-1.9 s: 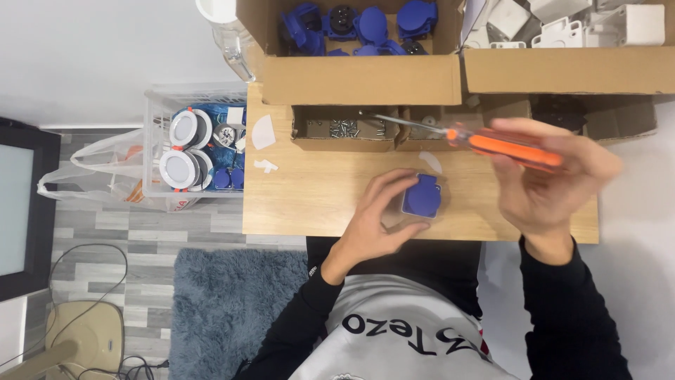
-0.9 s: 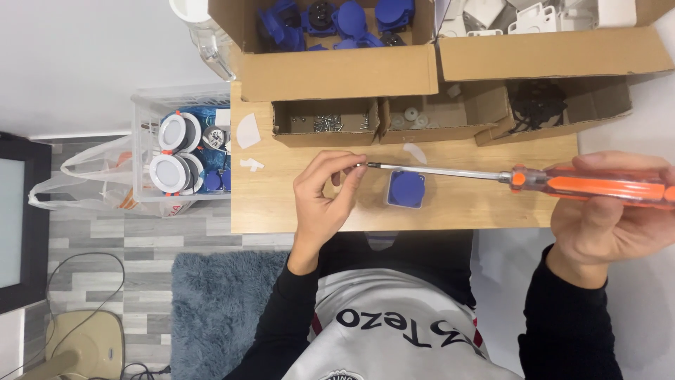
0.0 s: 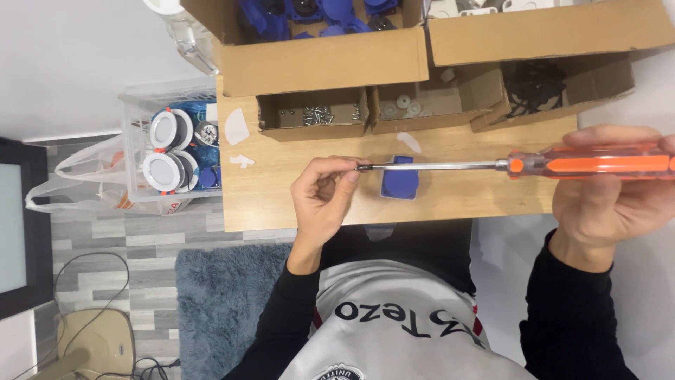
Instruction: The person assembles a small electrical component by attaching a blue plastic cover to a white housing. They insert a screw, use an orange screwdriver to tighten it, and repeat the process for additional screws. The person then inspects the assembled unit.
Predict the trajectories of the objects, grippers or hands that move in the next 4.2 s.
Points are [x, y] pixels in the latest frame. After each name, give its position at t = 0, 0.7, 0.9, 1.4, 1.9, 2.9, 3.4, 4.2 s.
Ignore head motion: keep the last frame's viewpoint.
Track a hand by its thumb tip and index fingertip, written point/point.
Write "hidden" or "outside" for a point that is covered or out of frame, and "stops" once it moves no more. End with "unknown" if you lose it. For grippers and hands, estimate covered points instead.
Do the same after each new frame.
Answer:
orange-handled screwdriver: [548, 165] [560, 175] [551, 169] [516, 159] [504, 157] [501, 168] [500, 186] [496, 181]
small silver screw: [359, 168] [437, 207] [430, 192] [424, 182] [424, 178] [425, 182] [422, 189] [424, 182]
left hand: [358, 174]/[355, 166] [385, 202]/[413, 178] [390, 204]/[409, 178] [409, 214]/[407, 183] stops
right hand: [606, 165]/[658, 136] [618, 174]/[580, 136] [601, 170]/[572, 140] [545, 167]/[591, 122] [465, 169]/[551, 91] [456, 188]/[528, 122] [539, 158]/[484, 177] [458, 186]/[523, 147]

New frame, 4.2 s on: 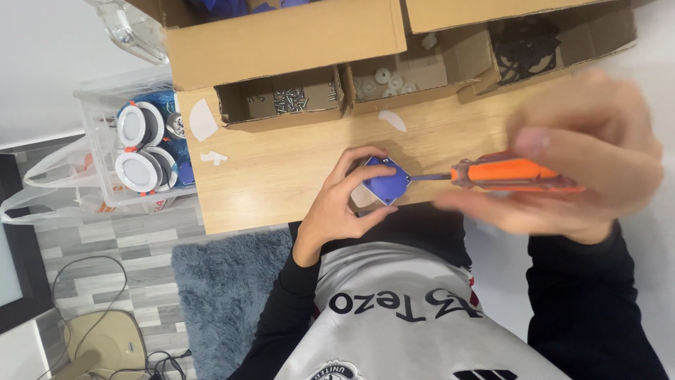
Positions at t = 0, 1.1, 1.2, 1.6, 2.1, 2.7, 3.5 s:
orange-handled screwdriver: [488, 173] [483, 173] [486, 164] [472, 176] [471, 172] [478, 176] [472, 193]
right hand: [447, 178]/[518, 135] [440, 214]/[511, 124] [481, 216]/[515, 125] [458, 197]/[495, 153] [420, 200]/[498, 141] [457, 187]/[494, 140] [498, 200]/[474, 188]

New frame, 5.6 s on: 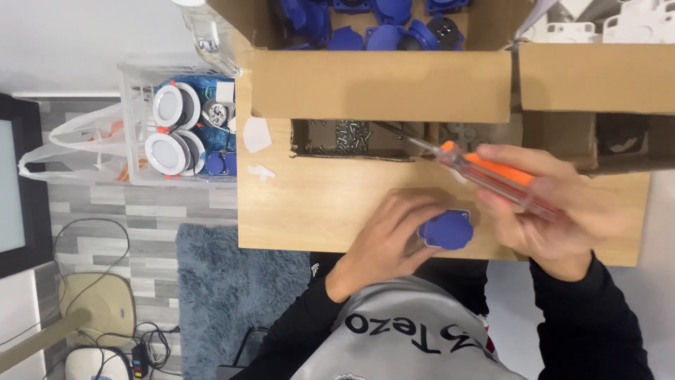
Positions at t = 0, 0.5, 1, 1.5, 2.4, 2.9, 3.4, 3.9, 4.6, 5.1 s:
orange-handled screwdriver: [475, 169] [466, 162] [457, 176] [564, 247] [613, 322] [603, 271] [575, 235] [569, 226] [655, 273] [651, 275]
white housing with blue cover: [446, 230] [447, 229] [447, 231] [448, 230] [445, 231] [445, 231] [445, 231] [445, 231] [440, 237] [444, 245]
small silver screw: hidden hidden hidden [406, 200] [426, 275] [422, 249] [412, 229] [437, 241] [468, 255] [498, 262]
left hand: [446, 246]/[443, 208] [448, 247]/[443, 207] [461, 265]/[456, 220] [458, 275]/[446, 227] [418, 268]/[424, 262] [421, 259]/[421, 250] [410, 231]/[409, 226] [421, 266]/[423, 270] [431, 262]/[463, 231] [466, 273]/[472, 230]
right hand: [489, 198]/[492, 158] [471, 179]/[506, 161] [444, 182]/[484, 176] [571, 252]/[658, 277] [673, 353]/outside [661, 286]/outside [621, 245]/[646, 236] [616, 223]/[620, 204] outside outside/[662, 226]

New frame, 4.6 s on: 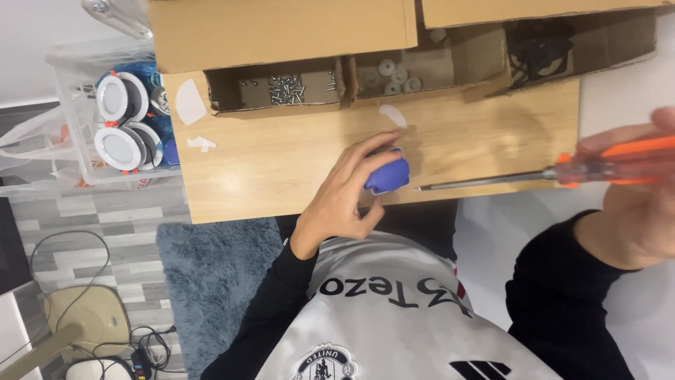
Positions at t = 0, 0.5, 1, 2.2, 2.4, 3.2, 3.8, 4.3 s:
orange-handled screwdriver: [585, 170] [560, 154] [532, 165] [514, 171] [525, 171] [520, 175] [512, 174] [514, 179]
small silver screw: [418, 189] [425, 173] [425, 172] [426, 174] [434, 173] [432, 173] [429, 173] [440, 174]
left hand: [377, 197]/[399, 156] [410, 201]/[409, 154] [414, 203]/[409, 154] stops
right hand: outside/[651, 109] [588, 168]/[568, 104] [492, 177]/[560, 165] [552, 162]/[524, 194] [512, 207]/[579, 138] [481, 187]/[515, 147] [540, 155]/[497, 160] [465, 205]/[548, 142]

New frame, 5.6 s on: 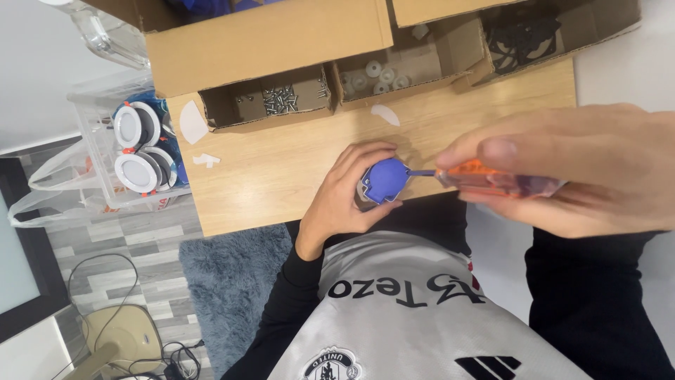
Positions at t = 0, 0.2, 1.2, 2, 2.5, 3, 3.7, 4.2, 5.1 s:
orange-handled screwdriver: [472, 177] [466, 182] [470, 180] [467, 183] [474, 184] [505, 129] [345, 89] [400, 96] [520, 212]
white housing with blue cover: [384, 180] [385, 181] [385, 182] [385, 181] [386, 183] [383, 184] [378, 181] [375, 153] [372, 155]
small silver screw: hidden hidden hidden hidden hidden hidden hidden [266, 75] [337, 204]
left hand: [405, 203]/[395, 155] [406, 204]/[396, 156] [405, 205]/[396, 156] [406, 205]/[396, 155] [406, 205]/[396, 156] [405, 213]/[387, 159] [398, 188]/[384, 156] [392, 185]/[351, 134] [331, 200]/[336, 188]
right hand: [485, 197]/[467, 145] [467, 171]/[510, 145] [472, 179]/[490, 193] [465, 193]/[473, 160] [456, 205]/[471, 161] [606, 144]/[546, 102] [360, 105]/[374, 93] [423, 106]/[463, 90] [577, 227]/[622, 211]

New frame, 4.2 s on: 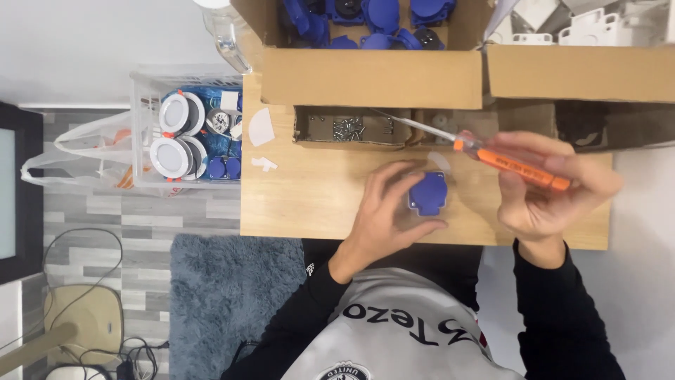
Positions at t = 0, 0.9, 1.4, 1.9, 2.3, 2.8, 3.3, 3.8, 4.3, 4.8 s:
orange-handled screwdriver: [487, 154] [574, 278] [579, 274] [589, 228] [612, 229] [604, 210] [542, 198] [541, 196] [544, 211] [544, 202]
white housing with blue cover: [427, 194] [424, 195] [424, 195] [424, 195] [424, 198] [427, 212] stops
small silver screw: [371, 109] [406, 233] [402, 246] [411, 231] [480, 242] [496, 224] [498, 220] [487, 216] [487, 217] hidden
left hand: [444, 227]/[420, 174] [395, 229]/[403, 219] [399, 250]/[396, 249] [441, 264]/[434, 234] [423, 225]/[444, 197] [447, 235]/[439, 194] stops
right hand: [507, 168]/[550, 163] [627, 302]/[669, 296] [642, 296]/[671, 287] [632, 228]/outside [636, 231]/outside [606, 203]/outside [531, 208]/[610, 166] [477, 200]/[573, 139] [529, 224]/[559, 177] [475, 227]/[570, 160]

